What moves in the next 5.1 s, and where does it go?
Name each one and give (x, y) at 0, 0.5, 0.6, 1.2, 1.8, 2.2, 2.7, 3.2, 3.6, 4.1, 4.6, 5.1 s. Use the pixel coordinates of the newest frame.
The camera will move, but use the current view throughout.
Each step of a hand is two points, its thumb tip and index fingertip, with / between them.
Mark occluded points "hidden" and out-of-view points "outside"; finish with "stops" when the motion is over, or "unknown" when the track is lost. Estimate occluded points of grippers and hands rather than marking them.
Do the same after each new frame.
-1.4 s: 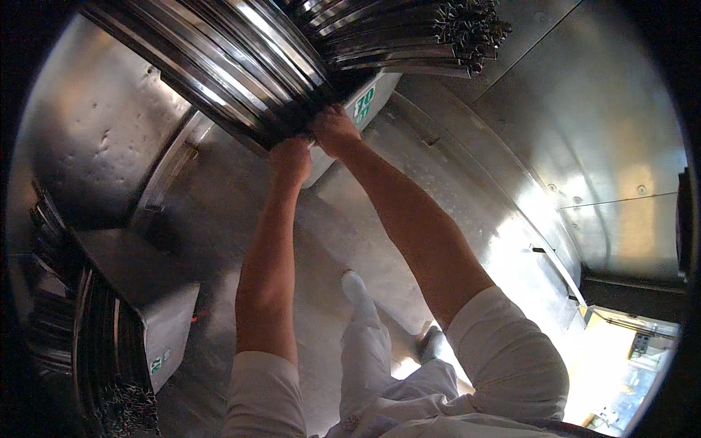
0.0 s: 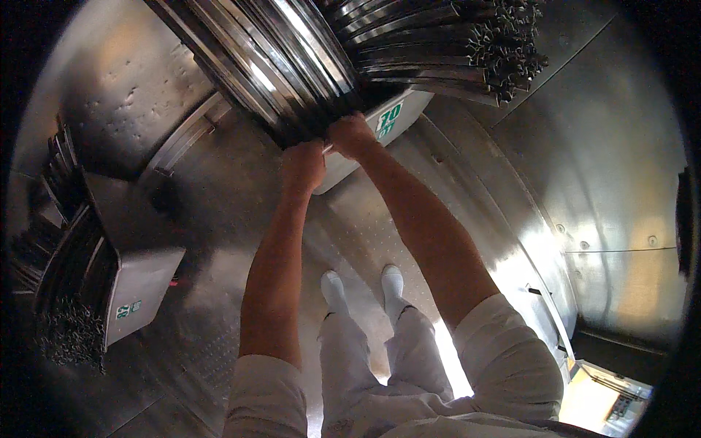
steel bin cart loaded with metal rods: (334, 71) (333, 81) (333, 84) (331, 70) (332, 68) (332, 68) (332, 68) (332, 68) (332, 68) (332, 68) (332, 68) (333, 55)
left hand: (321, 152)/(320, 151) (316, 167)/(312, 162) (317, 169)/(315, 164) (278, 201)/(288, 185) (187, 250)/(189, 255) (180, 139)/(186, 141) (148, 148)/(150, 147) (209, 45)/(217, 45) outside (257, 19)/(257, 23) outside/(303, 2) outside
right hand: (333, 153)/(339, 141) (336, 155)/(335, 147) (342, 155)/(342, 151) (349, 161)/(352, 152) (299, 202)/(327, 185) (288, 171)/(310, 164) (262, 178)/(294, 178) (212, 90)/(230, 106) (183, 149)/(187, 164) (174, 107)/(179, 115) (191, 80)/(195, 86) (184, 62)/(186, 67)

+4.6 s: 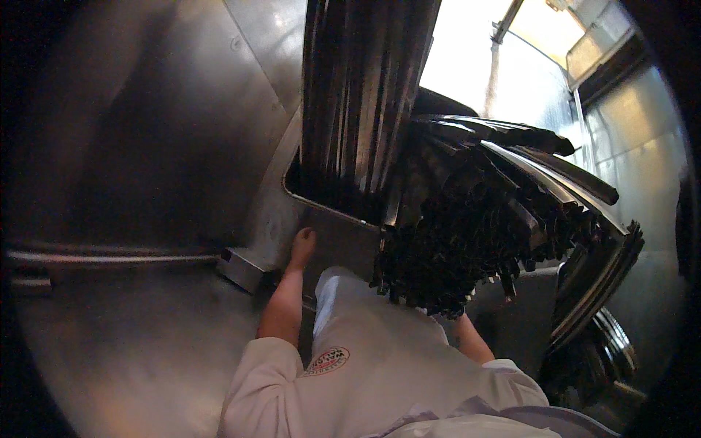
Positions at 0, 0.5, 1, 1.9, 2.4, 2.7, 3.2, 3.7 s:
steel bin cart loaded with metal rods: (383, 159) (377, 155) (379, 149) (358, 147) (365, 151) (358, 146) (365, 146) (376, 142)
left hand: (313, 231)/(310, 228) (292, 187)/(283, 182) (296, 185)/(292, 181) (291, 177)/(288, 170) (296, 172)/(294, 167) (297, 177)/(292, 171) (304, 165)/(300, 159) (308, 154)/(305, 150)
right hand: (433, 281)/(433, 279) (415, 320)/(414, 319) (395, 243)/(387, 243) (394, 240)/(395, 236) (397, 231)/(395, 225) (392, 235)/(393, 230) (393, 212)/(393, 207) (399, 217)/(395, 209)

